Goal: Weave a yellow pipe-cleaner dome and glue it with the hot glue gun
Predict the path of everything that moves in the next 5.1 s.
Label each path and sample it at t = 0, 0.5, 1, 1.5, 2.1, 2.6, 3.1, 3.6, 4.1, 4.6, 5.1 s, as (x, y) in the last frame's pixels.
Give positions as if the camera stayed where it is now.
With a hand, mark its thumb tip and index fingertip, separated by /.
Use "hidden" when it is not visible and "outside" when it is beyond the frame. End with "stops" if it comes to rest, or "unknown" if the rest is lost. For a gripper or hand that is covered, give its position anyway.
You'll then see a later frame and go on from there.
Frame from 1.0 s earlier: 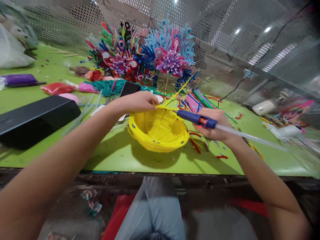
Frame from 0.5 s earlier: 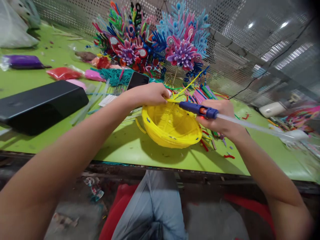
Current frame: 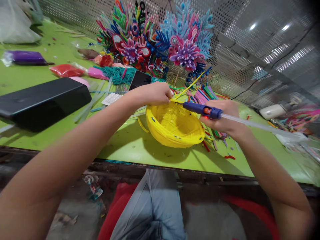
yellow pipe-cleaner dome: (174, 124) (176, 124) (175, 122) (175, 122) (174, 121) (175, 122) (175, 122) (173, 120) (167, 119) (161, 109) (166, 121)
blue hot glue gun: (205, 111) (205, 109) (207, 109) (209, 109) (201, 105) (197, 105) (198, 104) (223, 107) (208, 122) (207, 130) (214, 134)
left hand: (166, 102)/(166, 106) (167, 101)/(169, 99) (167, 99)/(168, 94) (167, 99)/(167, 94) (167, 99)/(167, 95) (167, 100)/(167, 96) (165, 99)/(166, 96) (161, 100)/(164, 96) (159, 98)/(161, 98) (151, 93)/(150, 95) (159, 96)/(152, 97)
right hand: (202, 118)/(210, 117) (203, 116)/(210, 115) (205, 116)/(210, 116) (206, 117)/(212, 116) (199, 112)/(206, 112) (195, 112)/(201, 111) (194, 112)/(202, 112) (215, 113)/(220, 115) (210, 127)/(207, 119) (215, 131)/(207, 126) (188, 97)/(184, 89)

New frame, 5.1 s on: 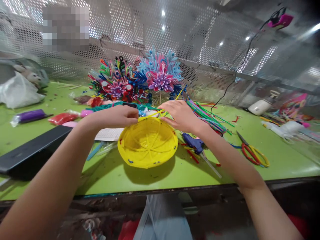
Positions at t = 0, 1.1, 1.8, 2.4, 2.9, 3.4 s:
yellow pipe-cleaner dome: (148, 142) (155, 146) (160, 148) (161, 145) (158, 143) (157, 144)
left hand: (138, 122)/(133, 124) (144, 121)/(145, 122) (150, 124)/(144, 128) (150, 119)/(146, 126) (143, 105)/(144, 110) (141, 99)/(137, 111)
right hand: (163, 116)/(160, 110) (156, 121)/(159, 124) (156, 122)/(160, 124) (161, 123)/(159, 122) (160, 123)/(160, 123) (159, 123)/(157, 124)

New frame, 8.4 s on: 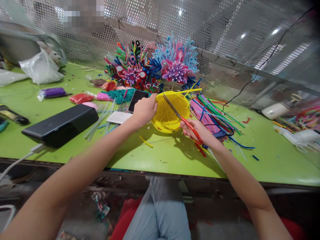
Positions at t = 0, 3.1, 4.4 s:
yellow pipe-cleaner dome: (170, 112) (168, 106) (168, 114)
red and yellow scissors: (187, 125) (260, 148) (250, 147)
left hand: (155, 103)/(155, 97) (163, 94)/(166, 92) (169, 96)/(165, 95)
right hand: (177, 124)/(181, 130) (251, 143)/(255, 151) (177, 133)/(181, 133)

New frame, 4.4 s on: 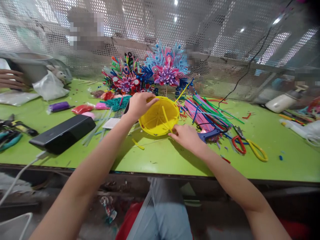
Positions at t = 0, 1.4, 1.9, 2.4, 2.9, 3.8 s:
left hand: (158, 99)/(156, 99) (144, 106)/(132, 95) (138, 102)/(133, 98) (154, 102)/(154, 103) (137, 105)/(143, 103) (135, 112)/(125, 116)
right hand: (169, 134)/(174, 134) (177, 127)/(182, 132) (178, 127)/(182, 133) (178, 126)/(183, 133) (180, 122)/(183, 129) (181, 123)/(184, 129)

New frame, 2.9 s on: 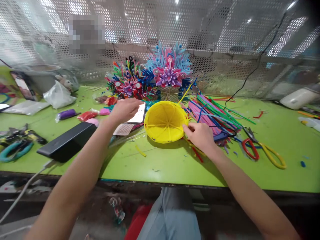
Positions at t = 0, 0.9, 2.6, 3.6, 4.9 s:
left hand: (138, 110)/(145, 107) (137, 117)/(127, 121) (137, 120)/(127, 121) unknown

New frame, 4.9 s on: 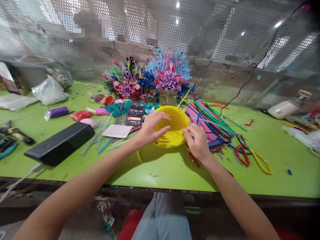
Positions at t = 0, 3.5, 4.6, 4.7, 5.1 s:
yellow pipe-cleaner dome: (170, 127) (168, 111) stops
left hand: (169, 127)/(170, 122) (132, 103)/(139, 100) (165, 107)/(169, 108) (180, 123)/(178, 129) (180, 129)/(176, 135)

